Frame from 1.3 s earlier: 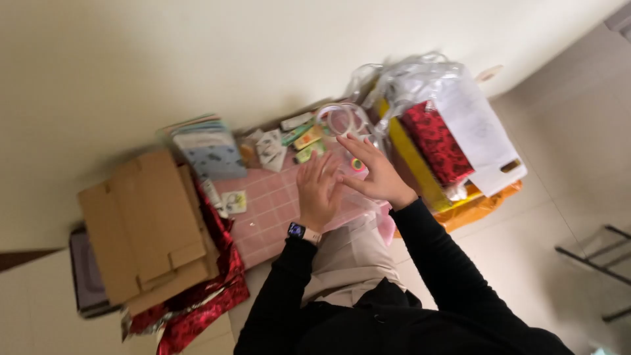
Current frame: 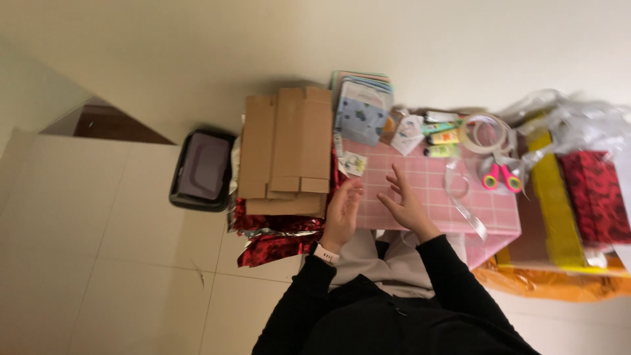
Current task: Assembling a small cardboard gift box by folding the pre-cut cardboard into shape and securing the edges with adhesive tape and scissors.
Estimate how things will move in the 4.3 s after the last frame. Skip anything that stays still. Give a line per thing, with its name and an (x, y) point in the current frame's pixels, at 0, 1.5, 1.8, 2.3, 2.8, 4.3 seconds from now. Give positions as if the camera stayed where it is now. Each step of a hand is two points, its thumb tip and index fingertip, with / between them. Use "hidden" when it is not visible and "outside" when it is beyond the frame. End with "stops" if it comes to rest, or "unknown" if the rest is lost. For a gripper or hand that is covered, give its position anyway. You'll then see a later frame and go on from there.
small brown cardboard box: (302, 140) (419, 149) (423, 148) (411, 147) (436, 149) (436, 151)
left hand: (358, 195)/(360, 179) (419, 182)/(418, 143) (423, 200)/(407, 148) (424, 185)/(388, 145) (434, 164)/(410, 114) (435, 153)/(425, 123)
right hand: (380, 195)/(394, 164) (399, 209)/(433, 150) (399, 207)/(424, 166) (414, 188)/(439, 148) (425, 168)/(458, 131) (442, 156)/(459, 143)

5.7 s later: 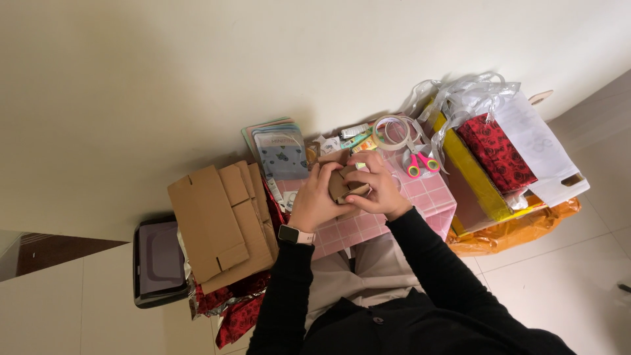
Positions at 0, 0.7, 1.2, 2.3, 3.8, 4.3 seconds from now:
left hand: (359, 206)/(341, 167) (356, 207)/(342, 165) (355, 208)/(339, 168) (346, 204)/(329, 195) (359, 207)/(348, 184) (363, 208)/(352, 177)
right hand: (346, 201)/(345, 184) (346, 201)/(343, 181) (352, 204)/(350, 182) (359, 199)/(374, 192) (356, 212)/(357, 191) (361, 220)/(358, 179)

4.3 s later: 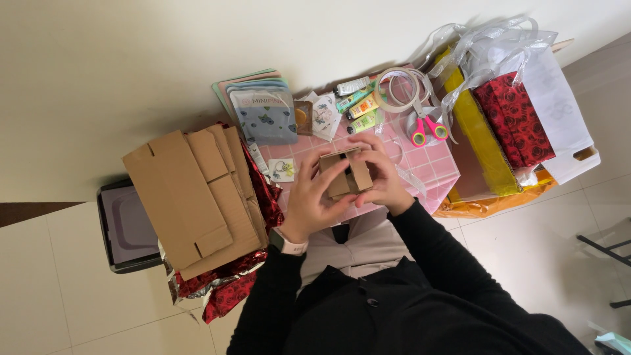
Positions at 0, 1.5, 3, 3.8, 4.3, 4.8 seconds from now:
small brown cardboard box: (345, 175) (345, 172) (344, 168) (338, 164) stops
left hand: (360, 195)/(348, 158) (358, 186)/(344, 169) (350, 180)/(341, 146) (337, 192)/(333, 158) (350, 190)/(335, 159) (353, 196)/(326, 158)
right hand: (357, 208)/(355, 158) (346, 195)/(355, 161) (352, 170)/(342, 144) (358, 172)/(343, 155) (361, 173)/(343, 155) (357, 177)/(341, 154)

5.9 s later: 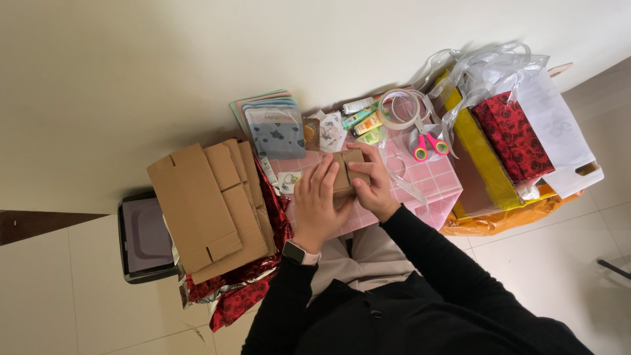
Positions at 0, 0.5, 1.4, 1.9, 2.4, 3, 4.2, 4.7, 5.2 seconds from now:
roll of clear adhesive tape: (398, 108) (398, 108) (398, 108) (413, 104) (431, 94) (327, 156) (311, 211) (332, 216) (325, 221)
left hand: (356, 193)/(338, 161) (357, 198)/(339, 158) (401, 108)/(399, 94) (417, 104)/(395, 102) (420, 93)/(414, 63) (335, 188)/(318, 166) (281, 237)/(287, 182) (328, 228)/(335, 216) (330, 222)/(330, 230)
right hand: (355, 181)/(347, 164) (347, 199)/(354, 166) (411, 134)/(416, 111) (413, 117)/(427, 96) (447, 102)/(467, 78) (353, 149)/(353, 135) (327, 219)/(322, 223) (355, 203)/(354, 210) (364, 210)/(371, 194)

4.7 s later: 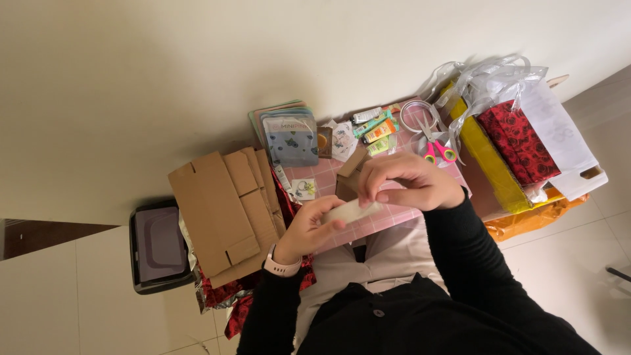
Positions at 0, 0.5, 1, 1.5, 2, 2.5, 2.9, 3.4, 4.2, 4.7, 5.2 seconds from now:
small brown cardboard box: (351, 176) (351, 176) (351, 176) (351, 176) (351, 176) (351, 176) (351, 176) (312, 170) (351, 163) (342, 159) (338, 157)
roll of clear adhesive tape: (351, 212) (343, 217) (335, 207) (333, 211) (333, 212) (336, 212) (347, 213) (366, 218) (371, 223) (363, 228) (356, 210)
left hand: (346, 224)/(351, 214) (349, 218)/(348, 226) (339, 210)/(338, 216) (341, 212)/(338, 218) (342, 212)/(338, 218) (338, 214)/(340, 221) (309, 198)/(295, 191) (325, 184)/(281, 168) (351, 189)/(340, 157) (333, 173)/(339, 154) (352, 178)/(346, 158)
right hand: (374, 197)/(374, 203) (382, 205)/(388, 190) (358, 188)/(347, 174) (351, 188)/(347, 181) (347, 191)/(342, 185) (350, 194)/(344, 191) (354, 200)/(350, 197) (368, 197)/(364, 199) (381, 202)/(380, 202) (369, 209)/(371, 206) (371, 206)/(370, 206)

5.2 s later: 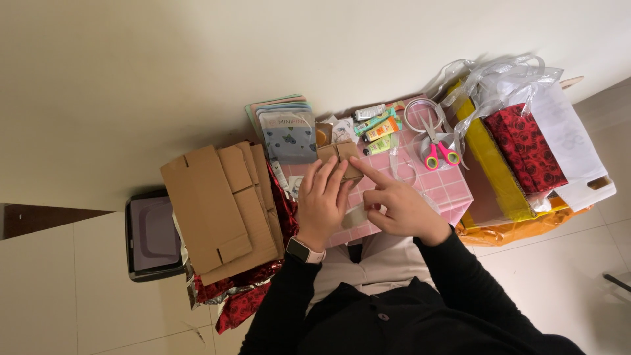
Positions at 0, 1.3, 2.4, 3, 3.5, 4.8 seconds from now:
roll of clear adhesive tape: (357, 216) (355, 209) (368, 202) (364, 204) (356, 203) (363, 181)
left hand: (353, 182)/(347, 161) (369, 214)/(348, 165) (380, 223)/(352, 161) (366, 221)/(353, 163) (339, 210)/(352, 167) (350, 149)/(342, 181)
right hand: (372, 212)/(371, 212) (357, 174)/(351, 174) (355, 151)/(351, 147) (357, 146)/(354, 143) (348, 144)/(348, 143) (348, 139)/(351, 116)

